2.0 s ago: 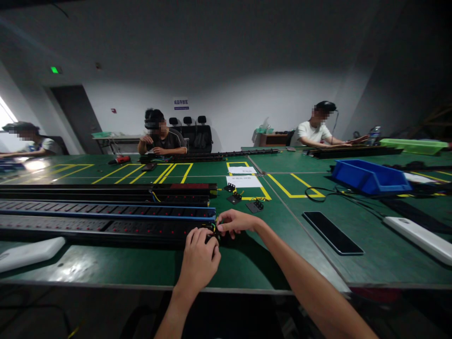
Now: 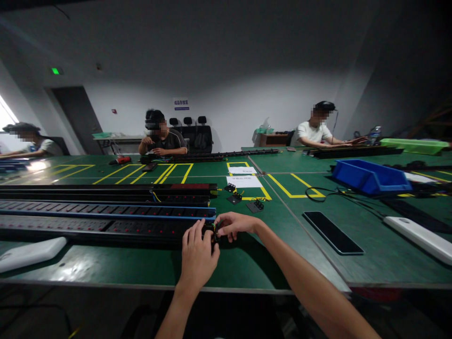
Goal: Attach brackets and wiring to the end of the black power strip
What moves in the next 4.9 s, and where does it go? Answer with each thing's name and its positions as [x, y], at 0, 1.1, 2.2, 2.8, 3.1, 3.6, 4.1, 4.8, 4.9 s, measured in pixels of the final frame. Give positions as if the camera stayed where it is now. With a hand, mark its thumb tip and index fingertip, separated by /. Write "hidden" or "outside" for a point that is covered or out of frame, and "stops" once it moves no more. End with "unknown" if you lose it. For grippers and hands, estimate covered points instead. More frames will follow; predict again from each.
right hand: [219, 235]/[215, 228] [218, 235]/[215, 231] [218, 235]/[214, 231] [217, 235]/[214, 231] [217, 235]/[214, 230] [219, 237]/[223, 238] [217, 239]/[221, 240] stops

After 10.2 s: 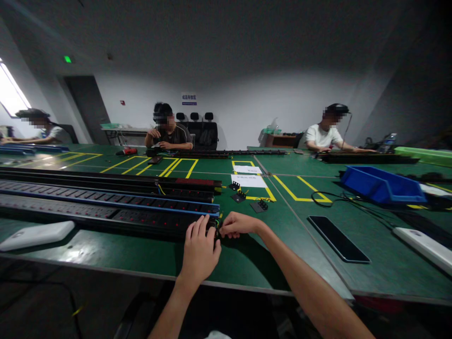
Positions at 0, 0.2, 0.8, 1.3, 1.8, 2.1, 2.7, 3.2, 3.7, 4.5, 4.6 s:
right hand: [219, 233]/[223, 238] [220, 233]/[223, 238] [220, 233]/[223, 238] [219, 233]/[223, 238] [219, 233]/[224, 238] [219, 233]/[224, 239] [220, 234]/[225, 238] [222, 237]/[229, 237] [237, 205]/[237, 202] [240, 208]/[240, 205] [240, 208]/[240, 204]

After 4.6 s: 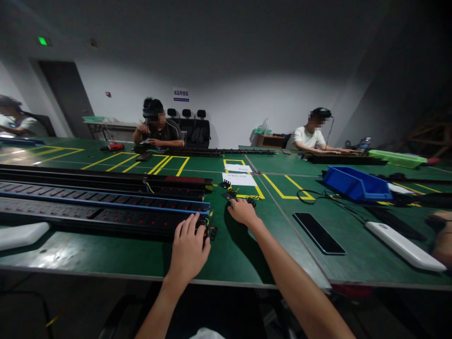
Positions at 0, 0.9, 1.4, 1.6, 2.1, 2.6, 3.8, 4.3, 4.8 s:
right hand: [230, 207]/[230, 203] [230, 206]/[230, 202] [229, 206]/[230, 203] [230, 207]/[230, 203] [230, 206]/[230, 203] [230, 206]/[231, 203] [257, 198]/[257, 197] [258, 196]/[260, 194] [277, 200]/[282, 195]

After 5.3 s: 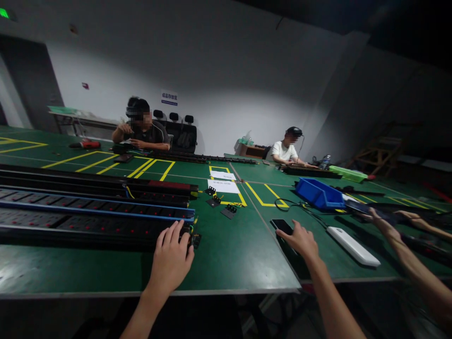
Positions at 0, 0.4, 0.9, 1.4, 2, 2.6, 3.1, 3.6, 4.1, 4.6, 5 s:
right hand: [279, 229]/[294, 221] [278, 228]/[290, 221] [235, 203]/[234, 198] [273, 223]/[286, 221] [281, 231]/[294, 226] [246, 207]/[248, 202] [242, 207]/[240, 203] [251, 208]/[250, 201] [245, 207]/[245, 208] [249, 201]/[248, 201] [252, 200]/[251, 200]

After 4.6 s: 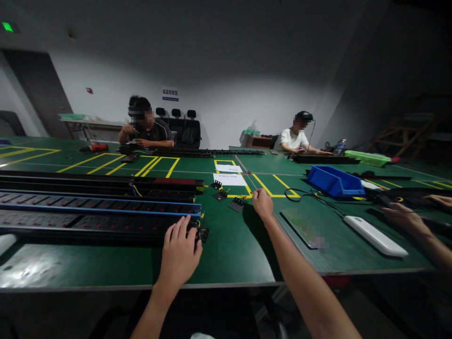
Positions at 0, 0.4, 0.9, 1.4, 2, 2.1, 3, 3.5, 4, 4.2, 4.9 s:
right hand: [256, 192]/[256, 193] [259, 192]/[258, 191] [252, 194]/[251, 189] [246, 194]/[243, 191] [228, 197]/[228, 203] [226, 201]/[227, 205] [212, 214]/[207, 207] [207, 220]/[203, 211] [209, 218]/[203, 210] [213, 217]/[203, 211] [217, 218]/[204, 210]

